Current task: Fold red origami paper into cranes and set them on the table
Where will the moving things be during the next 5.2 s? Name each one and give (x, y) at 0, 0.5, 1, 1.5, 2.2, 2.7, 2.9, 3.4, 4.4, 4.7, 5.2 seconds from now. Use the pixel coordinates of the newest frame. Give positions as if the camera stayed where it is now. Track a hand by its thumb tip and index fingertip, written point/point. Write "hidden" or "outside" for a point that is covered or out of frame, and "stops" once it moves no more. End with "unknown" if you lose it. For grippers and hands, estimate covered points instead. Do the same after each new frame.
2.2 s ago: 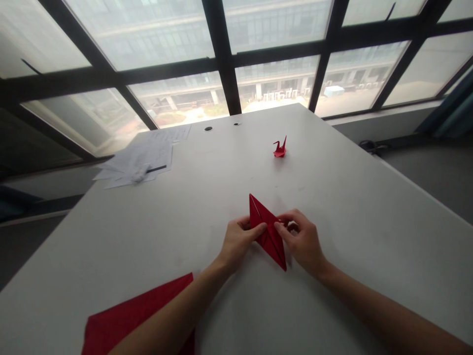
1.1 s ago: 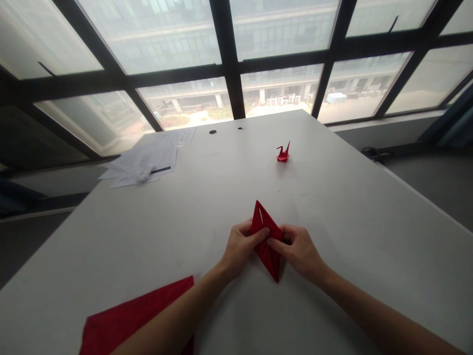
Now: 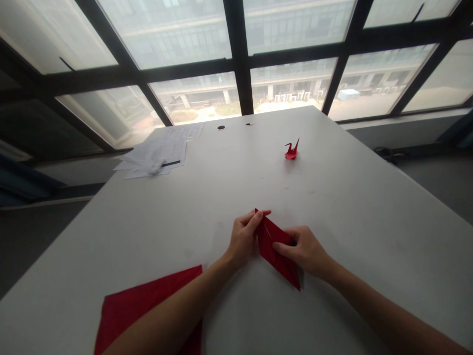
partly folded red origami paper: (276, 248) (277, 248) (278, 249) (279, 246) (281, 249) (283, 247) (286, 246) (285, 249) (291, 228) (290, 227) (290, 224)
left hand: (263, 213)/(269, 213) (256, 209)/(268, 209) (264, 213)/(271, 214) (273, 221)/(276, 231) (259, 207)/(267, 213) (261, 209)/(266, 212) (256, 207)/(267, 211) (261, 212)/(267, 219) (283, 241)/(292, 234) (281, 238)/(288, 236) (279, 233)/(287, 233)
right hand: (274, 245)/(279, 252) (276, 245)/(279, 251) (276, 246)/(280, 252) (276, 243)/(280, 248) (278, 245)/(284, 250) (278, 244)/(281, 248) (280, 242)/(281, 244) (280, 246)/(280, 248) (294, 239)/(295, 232) (297, 238)/(295, 239) (302, 230)/(297, 232)

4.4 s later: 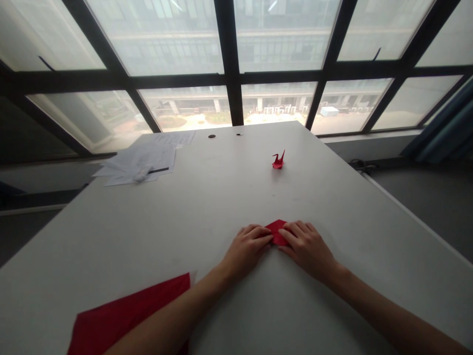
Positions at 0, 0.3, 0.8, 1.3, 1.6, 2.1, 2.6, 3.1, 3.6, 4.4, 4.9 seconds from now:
partly folded red origami paper: (277, 233) (277, 232) (276, 229) (279, 228) (283, 229) (281, 229) (279, 234) (284, 241) (282, 251) (281, 252) (279, 254)
left hand: (270, 245)/(278, 239) (269, 243)/(274, 241) (266, 238)/(274, 237) (286, 273)/(282, 236) unknown
right hand: (280, 243)/(281, 237) (283, 242)/(281, 243) (287, 234)/(283, 237) (286, 243)/(282, 237) (295, 243)/(289, 230) (281, 265)/(277, 234) (287, 247)/(280, 235) (291, 238)/(288, 228) (286, 245)/(279, 246) (285, 241)/(276, 237) (284, 250)/(275, 241)

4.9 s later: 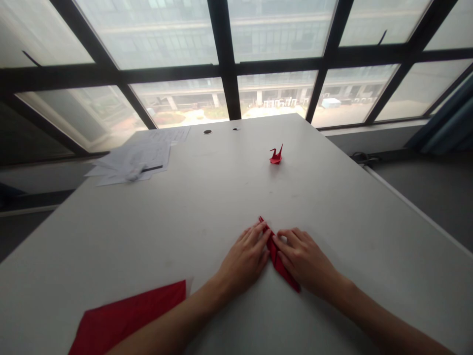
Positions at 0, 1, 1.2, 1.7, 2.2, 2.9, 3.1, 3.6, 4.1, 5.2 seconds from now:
partly folded red origami paper: (276, 254) (276, 253) (275, 251) (274, 249) (275, 253) (286, 251) (279, 242) (280, 243) (284, 242) (271, 221)
left hand: (267, 251)/(273, 231) (269, 253)/(274, 231) (269, 253)/(274, 230) (270, 253)/(268, 224) (270, 259)/(276, 229) (274, 268)/(281, 237) (275, 272)/(280, 236) unknown
right hand: (281, 250)/(272, 241) (271, 275)/(275, 241) (268, 294)/(271, 249) (273, 295)/(272, 250) (273, 295)/(272, 249) (295, 252)/(284, 231) (277, 279)/(277, 241) (280, 263)/(287, 228) (292, 270)/(305, 233) (302, 220)/(306, 205)

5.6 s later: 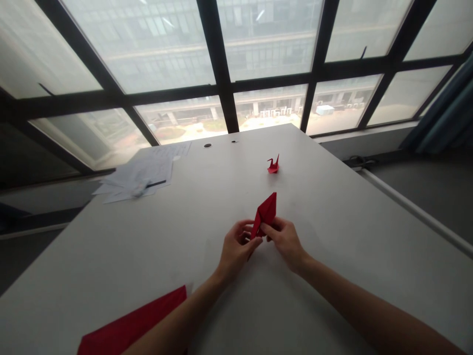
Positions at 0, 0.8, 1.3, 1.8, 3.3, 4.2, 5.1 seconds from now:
partly folded red origami paper: (263, 218) (262, 228) (262, 227) (262, 228) (263, 229) (264, 232) (260, 238)
left hand: (260, 234)/(254, 223) (259, 237)/(254, 232) (257, 236)/(254, 228) (257, 236)/(257, 234) (251, 232)/(248, 219) (257, 239)/(259, 236) (255, 238)/(250, 218)
right hand: (260, 224)/(259, 226) (260, 229)/(259, 231) (260, 230)/(258, 229) (260, 229)/(258, 231) (259, 236)/(259, 236) (263, 233)/(260, 232) (258, 248)/(254, 247)

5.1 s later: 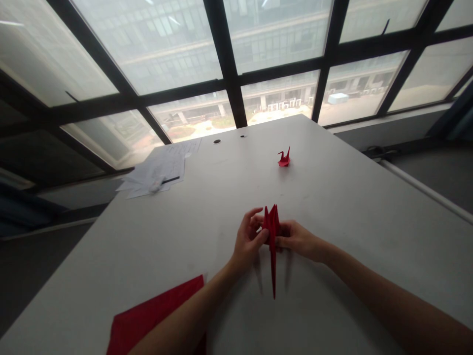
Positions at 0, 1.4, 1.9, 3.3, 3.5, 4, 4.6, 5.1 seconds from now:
partly folded red origami paper: (273, 231) (275, 231) (277, 233) (266, 218) (262, 216) (264, 217) (267, 220) (263, 215)
left hand: (268, 231)/(262, 211) (271, 229)/(267, 215) (277, 231)/(277, 228) (268, 223)/(267, 218) (265, 220)/(262, 218) (266, 222)/(265, 219) (268, 227)/(269, 223) (266, 221)/(263, 220)
right hand: (272, 241)/(267, 240) (271, 228)/(271, 225) (276, 219)/(281, 228) (272, 228)/(272, 219) (275, 227)/(277, 226) (276, 226)/(274, 227) (274, 226)/(274, 221) (273, 231)/(271, 229)

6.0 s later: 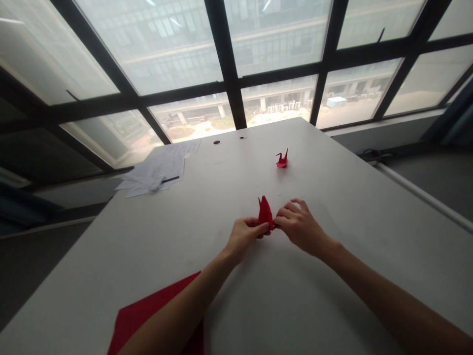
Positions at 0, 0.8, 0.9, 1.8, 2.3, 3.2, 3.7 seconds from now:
partly folded red origami paper: (266, 215) (266, 219) (265, 219) (271, 223) (274, 227) (269, 226) (271, 231)
left hand: (272, 224)/(271, 225) (271, 230)/(272, 228) (271, 230)/(271, 229) (275, 233)/(274, 235) (276, 239)/(273, 241) (269, 223)/(270, 230) (269, 223)/(268, 230)
right hand: (278, 222)/(277, 228) (270, 220)/(273, 221) (270, 220)/(273, 224) (274, 216)/(273, 222) (279, 212)/(278, 224) (272, 223)/(272, 229) (273, 221)/(274, 229)

